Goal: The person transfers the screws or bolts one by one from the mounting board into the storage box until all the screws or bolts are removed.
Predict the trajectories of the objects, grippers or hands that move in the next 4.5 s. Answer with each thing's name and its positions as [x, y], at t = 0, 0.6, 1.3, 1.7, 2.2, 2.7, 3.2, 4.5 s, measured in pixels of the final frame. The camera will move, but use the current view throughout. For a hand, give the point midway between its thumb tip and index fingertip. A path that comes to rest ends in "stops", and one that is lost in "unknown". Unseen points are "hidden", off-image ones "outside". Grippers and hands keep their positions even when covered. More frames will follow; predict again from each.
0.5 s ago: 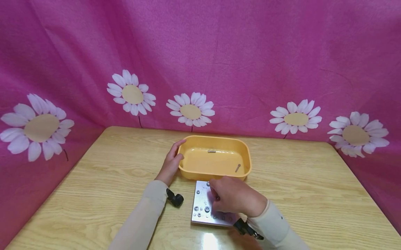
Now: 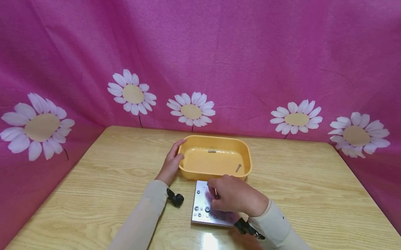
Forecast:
short metal bolt: [216, 195] [215, 190] [214, 179] [217, 171] [222, 166] [224, 165] [225, 167] [218, 171]
right hand: [215, 197] [210, 191] [212, 179] [215, 172] [223, 166] stops

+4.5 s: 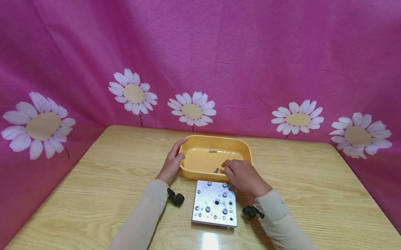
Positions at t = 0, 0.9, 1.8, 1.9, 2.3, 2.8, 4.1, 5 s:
right hand: [224, 166] [219, 168] [218, 207] [218, 208] stops

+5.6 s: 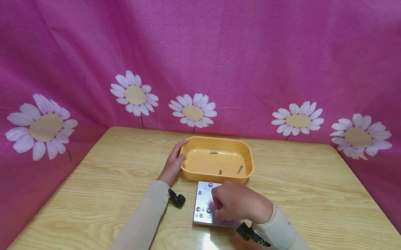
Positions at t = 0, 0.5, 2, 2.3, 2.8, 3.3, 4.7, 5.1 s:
thin metal bolt: hidden [218, 202] [223, 168] [226, 165] [228, 165] [228, 166] [225, 171] [225, 171]
right hand: [219, 207] [217, 201] [223, 166] [227, 163] [229, 163] [228, 163] [228, 161] [224, 162]

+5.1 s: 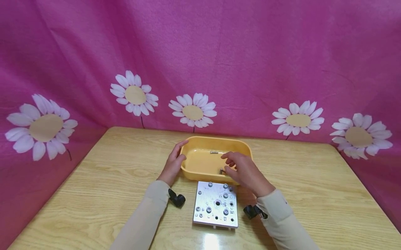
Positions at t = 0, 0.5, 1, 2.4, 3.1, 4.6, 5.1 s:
right hand: [224, 161] [216, 170] [209, 196] [206, 211] [206, 212] [204, 210] [202, 208]

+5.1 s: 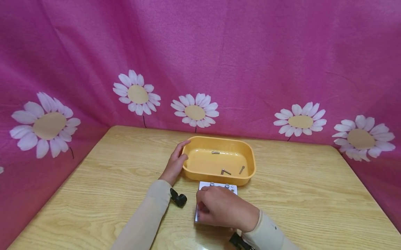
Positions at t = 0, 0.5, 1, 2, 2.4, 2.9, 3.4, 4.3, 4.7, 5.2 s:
thin metal bolt: hidden hidden hidden hidden [203, 201] [214, 187] [221, 176] [231, 167] stops
right hand: [204, 208] [203, 208] [203, 209] [203, 206] [204, 201] [213, 187] [222, 175] [232, 167] stops

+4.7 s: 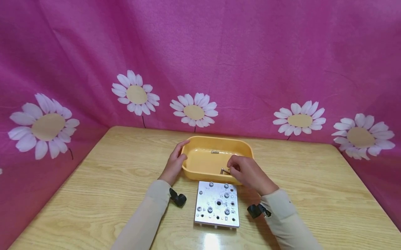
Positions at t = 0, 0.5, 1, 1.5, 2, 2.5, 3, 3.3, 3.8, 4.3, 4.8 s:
thin metal bolt: [230, 167] [230, 169] hidden hidden hidden hidden hidden [242, 165] stops
right hand: [231, 167] [231, 168] [228, 169] [226, 171] [226, 169] [225, 166] [220, 172] [210, 189] [203, 206] stops

